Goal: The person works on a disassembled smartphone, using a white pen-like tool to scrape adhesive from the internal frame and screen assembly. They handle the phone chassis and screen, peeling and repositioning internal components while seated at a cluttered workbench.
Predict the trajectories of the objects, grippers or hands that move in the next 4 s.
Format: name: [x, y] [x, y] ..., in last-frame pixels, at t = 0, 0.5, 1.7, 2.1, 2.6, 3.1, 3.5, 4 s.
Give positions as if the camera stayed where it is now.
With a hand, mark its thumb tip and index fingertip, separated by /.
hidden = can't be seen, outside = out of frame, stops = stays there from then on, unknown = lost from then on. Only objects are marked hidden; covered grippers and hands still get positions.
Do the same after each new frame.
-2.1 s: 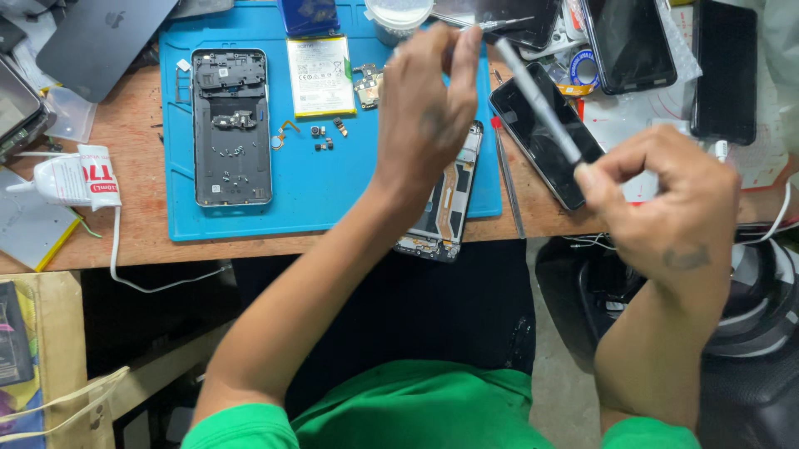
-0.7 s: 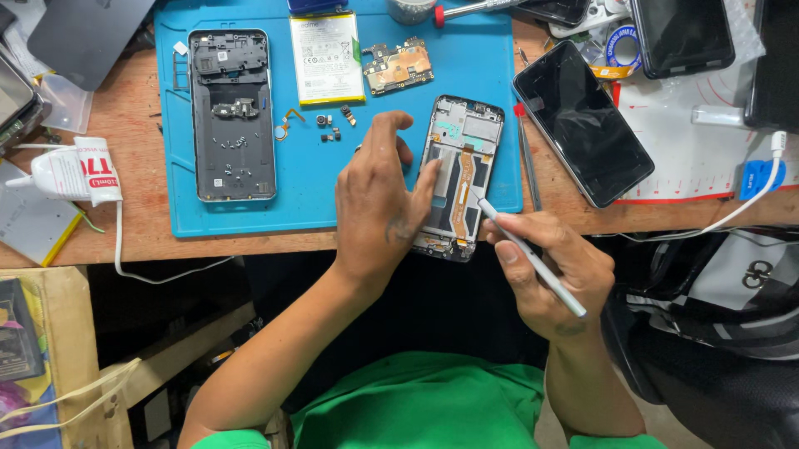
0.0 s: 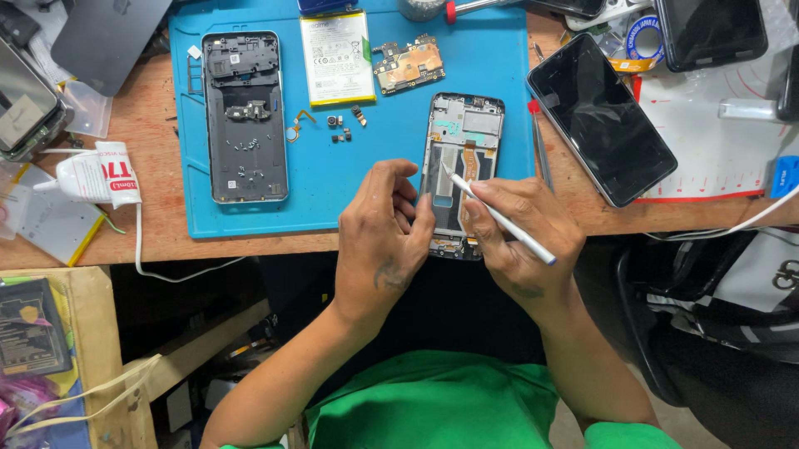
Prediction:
white pen-like craft knife: [499, 217] [470, 212] [461, 214] [456, 226] [457, 250] [462, 273] [472, 279] [492, 255]
left hand: [429, 194]/[413, 169] [445, 251]/[420, 179] [428, 249]/[419, 182] stops
right hand: [465, 201]/[476, 181] [445, 201]/[456, 187] [439, 199]/[446, 187] [437, 213]/[442, 200] [434, 237]/[439, 221] [434, 263]/[439, 244] [443, 273]/[444, 252] [457, 257]/[454, 235]

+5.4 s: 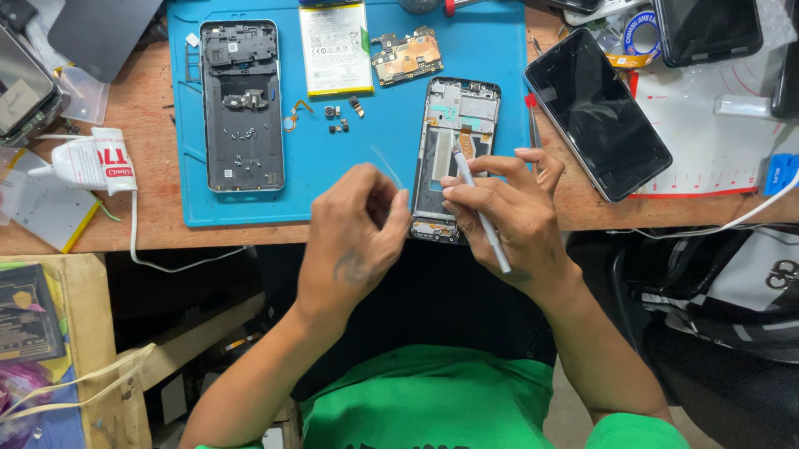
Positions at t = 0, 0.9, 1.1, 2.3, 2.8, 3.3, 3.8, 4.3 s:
white pen-like craft knife: [482, 211] [528, 180] [526, 184] [516, 205] [512, 201] [512, 204] [518, 223] [523, 233]
left hand: [408, 190]/[392, 201] [421, 271]/[421, 245] [439, 229]/[413, 173] [453, 217]/[472, 178] [477, 239]/[472, 179] [482, 255]/[472, 178] stops
right hand: [442, 204]/[449, 195] [468, 187]/[506, 156] [484, 177]/[509, 158] [500, 195]/[504, 171] [497, 189]/[500, 165] [497, 196]/[502, 168] [504, 212]/[508, 187] [507, 225]/[514, 195]

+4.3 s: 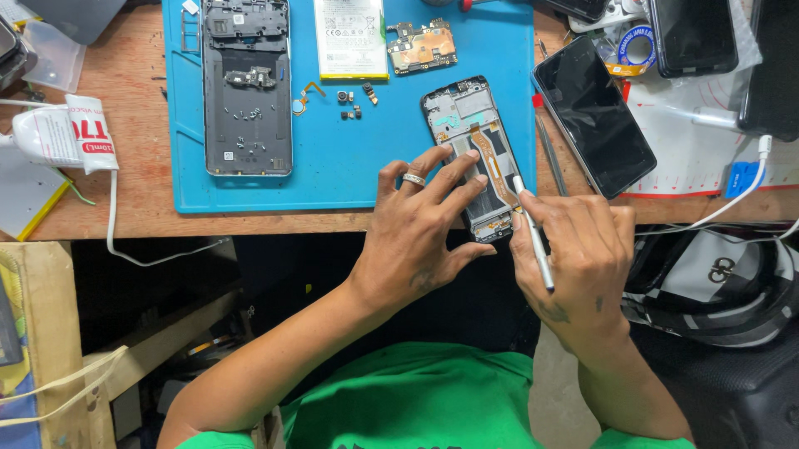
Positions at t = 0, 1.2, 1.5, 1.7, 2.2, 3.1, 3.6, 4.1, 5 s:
white pen-like craft knife: [533, 232] [556, 263] [569, 227] [632, 211] [571, 153] [565, 314] [648, 268] [520, 212] [543, 211]
left hand: [488, 258]/[479, 179] [486, 259]/[477, 180] [487, 261]/[477, 181] [486, 261]/[476, 181] [489, 261]/[481, 181] [483, 256]/[473, 171] [460, 248]/[452, 207] [458, 199]/[452, 147] [488, 235]/[447, 149]
right hand: [517, 224]/[525, 195] [536, 251]/[540, 232] [541, 222]/[545, 210] [585, 190]/[578, 174] [503, 197]/[537, 170] [532, 386]/[538, 352] [664, 302]/[636, 236] [490, 181]/[498, 154] [515, 181]/[519, 158]

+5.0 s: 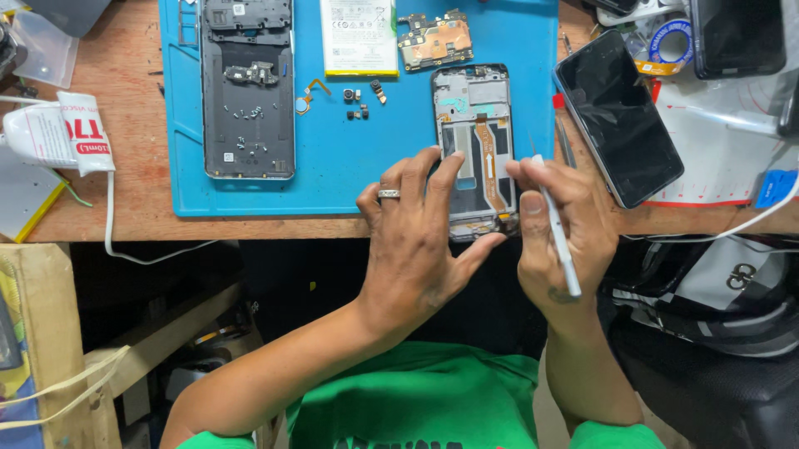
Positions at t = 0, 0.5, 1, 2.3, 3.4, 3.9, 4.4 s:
white pen-like craft knife: [557, 224] [615, 269] [561, 186] [568, 251] [547, 232] stops
phone screen frame with orange flex cable: [476, 152] [497, 177] [489, 184] [476, 189] stops
left hand: [496, 245]/[457, 155] [475, 261]/[467, 153] [430, 230]/[470, 129] [456, 191]/[461, 154] [458, 196]/[475, 151] stops
right hand: [529, 192]/[533, 167] [589, 244]/[588, 208] [505, 230]/[517, 162] [525, 209]/[532, 186] [507, 191]/[514, 194] stops

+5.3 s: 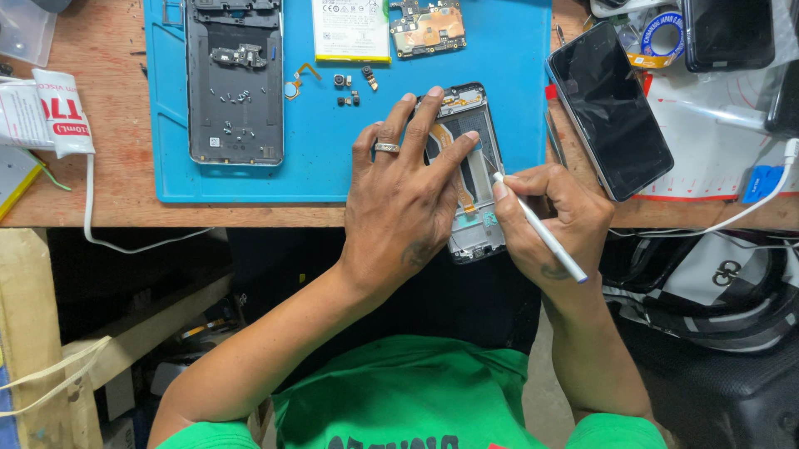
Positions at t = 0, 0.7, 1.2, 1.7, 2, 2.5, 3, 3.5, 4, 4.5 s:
white pen-like craft knife: [538, 226] [543, 239] [549, 253] [554, 263] [556, 265] [566, 258] [585, 249] [522, 222] stops
right hand: [499, 181]/[507, 185] [504, 195]/[512, 197] [510, 209]/[518, 212] [511, 218]/[521, 221] [512, 221]/[521, 224] [514, 218]/[527, 218] [534, 204]/[549, 202] [485, 184]/[500, 183] stops

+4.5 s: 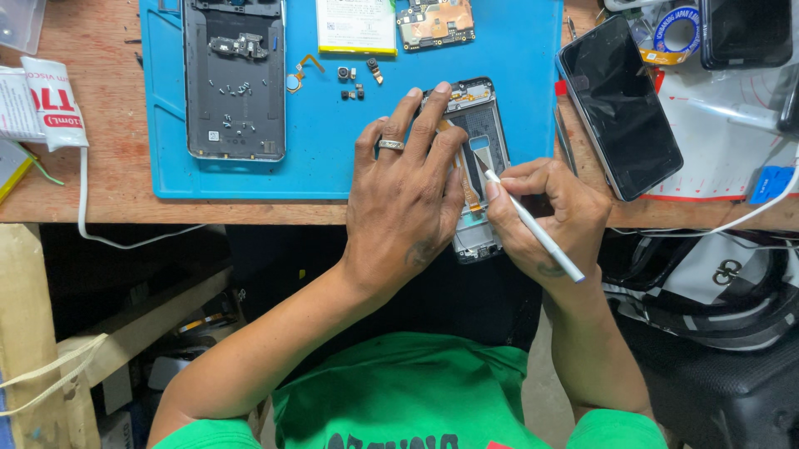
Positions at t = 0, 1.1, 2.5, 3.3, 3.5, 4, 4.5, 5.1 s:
white pen-like craft knife: [532, 223] [539, 235] [556, 263] [628, 231] [581, 223] [521, 275] [560, 226] [566, 202]
phone screen frame with orange flex cable: [473, 171] [473, 170] [473, 170] [474, 173] [474, 173] [443, 184] [423, 177] [429, 172]
left hand: [455, 170]/[455, 135] [455, 170]/[455, 135] [454, 169]/[454, 135] [455, 169]/[461, 116] [455, 167]/[446, 104] [434, 154]/[457, 93] [441, 230]/[435, 136] [438, 223]/[440, 146]
right hand: [492, 182]/[506, 186] [497, 192]/[510, 200] [506, 223]/[526, 229] [558, 189]/[572, 188] [536, 183]/[548, 160] [479, 244]/[488, 218] [516, 188]/[524, 157] [502, 192]/[509, 176]

